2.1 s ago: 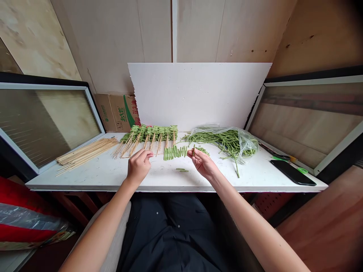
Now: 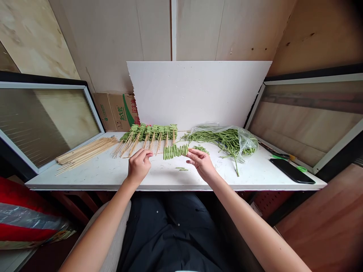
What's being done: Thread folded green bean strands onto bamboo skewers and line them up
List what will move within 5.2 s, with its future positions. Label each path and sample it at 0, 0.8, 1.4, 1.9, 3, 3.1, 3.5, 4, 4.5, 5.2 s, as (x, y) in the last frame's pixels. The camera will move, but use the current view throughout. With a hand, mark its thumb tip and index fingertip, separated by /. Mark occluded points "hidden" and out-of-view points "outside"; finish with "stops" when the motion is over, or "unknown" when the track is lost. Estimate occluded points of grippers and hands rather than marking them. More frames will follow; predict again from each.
short green bean piece: (179, 168) (179, 168) (179, 168) (179, 168) (189, 152) (192, 149) stops
right hand: (188, 154)/(188, 150) (189, 152)/(189, 144) (197, 149)/(198, 144) (197, 154)/(196, 151) (191, 153)/(189, 152) (193, 151)/(191, 149) (196, 148)/(193, 148) stops

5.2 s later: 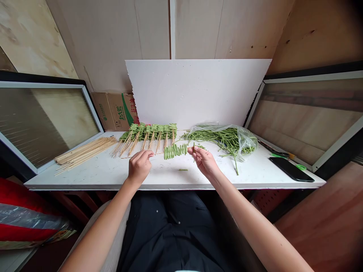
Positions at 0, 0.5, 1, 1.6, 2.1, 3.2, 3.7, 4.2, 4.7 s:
short green bean piece: (193, 148) (192, 150) (188, 153) (186, 154) hidden hidden hidden hidden hidden
short green bean piece: (183, 170) (183, 170) (183, 170) (183, 170) (184, 168) (194, 149) (193, 149) (190, 151) (188, 152)
right hand: (194, 147)/(193, 148) (192, 148)/(193, 153) (191, 150)/(190, 154) (188, 152)/(187, 156) (186, 167)/(185, 168) (194, 148)/(192, 148) (194, 148)/(192, 149) (192, 149)/(191, 150) (190, 150)/(191, 151)

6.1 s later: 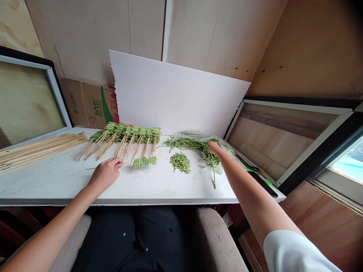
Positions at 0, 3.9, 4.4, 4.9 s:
bamboo skewer threaded with green beans: (140, 162) hidden (133, 171) (133, 171)
right hand: (206, 148)/(206, 142) (191, 145)/(188, 144) (182, 138)/(183, 141) (180, 142)/(182, 144)

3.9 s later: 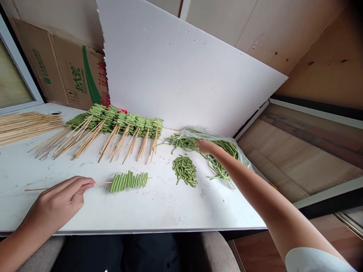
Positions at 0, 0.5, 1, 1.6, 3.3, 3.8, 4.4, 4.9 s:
whole long green bean: hidden hidden hidden hidden hidden (182, 135) (187, 124) (182, 133)
right hand: (197, 146)/(193, 143) (187, 136)/(188, 139) (185, 140)/(187, 142) (182, 138)/(180, 137) (191, 137)/(195, 140) (189, 126)/(186, 127) (194, 109)/(190, 110) (185, 127)/(184, 127)

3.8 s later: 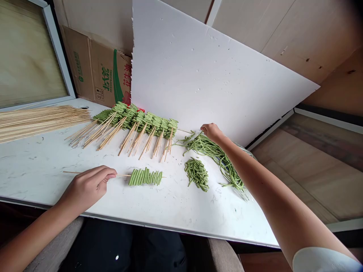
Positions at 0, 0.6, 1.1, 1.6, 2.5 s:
whole long green bean: (196, 138) (202, 127) (195, 136) (196, 133) (205, 126)
left hand: (102, 176)/(114, 177) (103, 176)/(115, 177) (109, 176)/(116, 177) (178, 152)/(177, 149) (200, 138)/(199, 127)
right hand: (204, 129)/(200, 130) (211, 113)/(207, 114) (199, 131)/(199, 130) (197, 128)/(198, 132) (211, 115)/(208, 119)

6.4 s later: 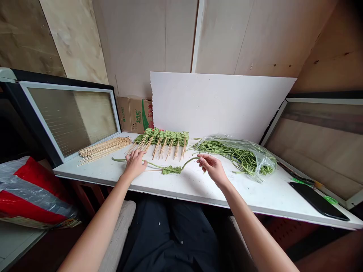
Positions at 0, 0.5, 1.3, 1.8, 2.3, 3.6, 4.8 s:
whole long green bean: (162, 168) (153, 170) (151, 169) (165, 159) (135, 159) (238, 186) (232, 195)
left hand: (145, 161)/(146, 154) (181, 166)/(182, 166) (174, 168)/(173, 168) (139, 158)/(138, 160) (137, 113)/(145, 124) (187, 170)/(184, 170) (210, 186)/(208, 184)
right hand: (200, 157)/(197, 156) (188, 168)/(188, 162) (192, 164)/(192, 161) (208, 155)/(209, 153) (197, 160)/(193, 159) (282, 194)/(276, 185) (241, 165)/(246, 168)

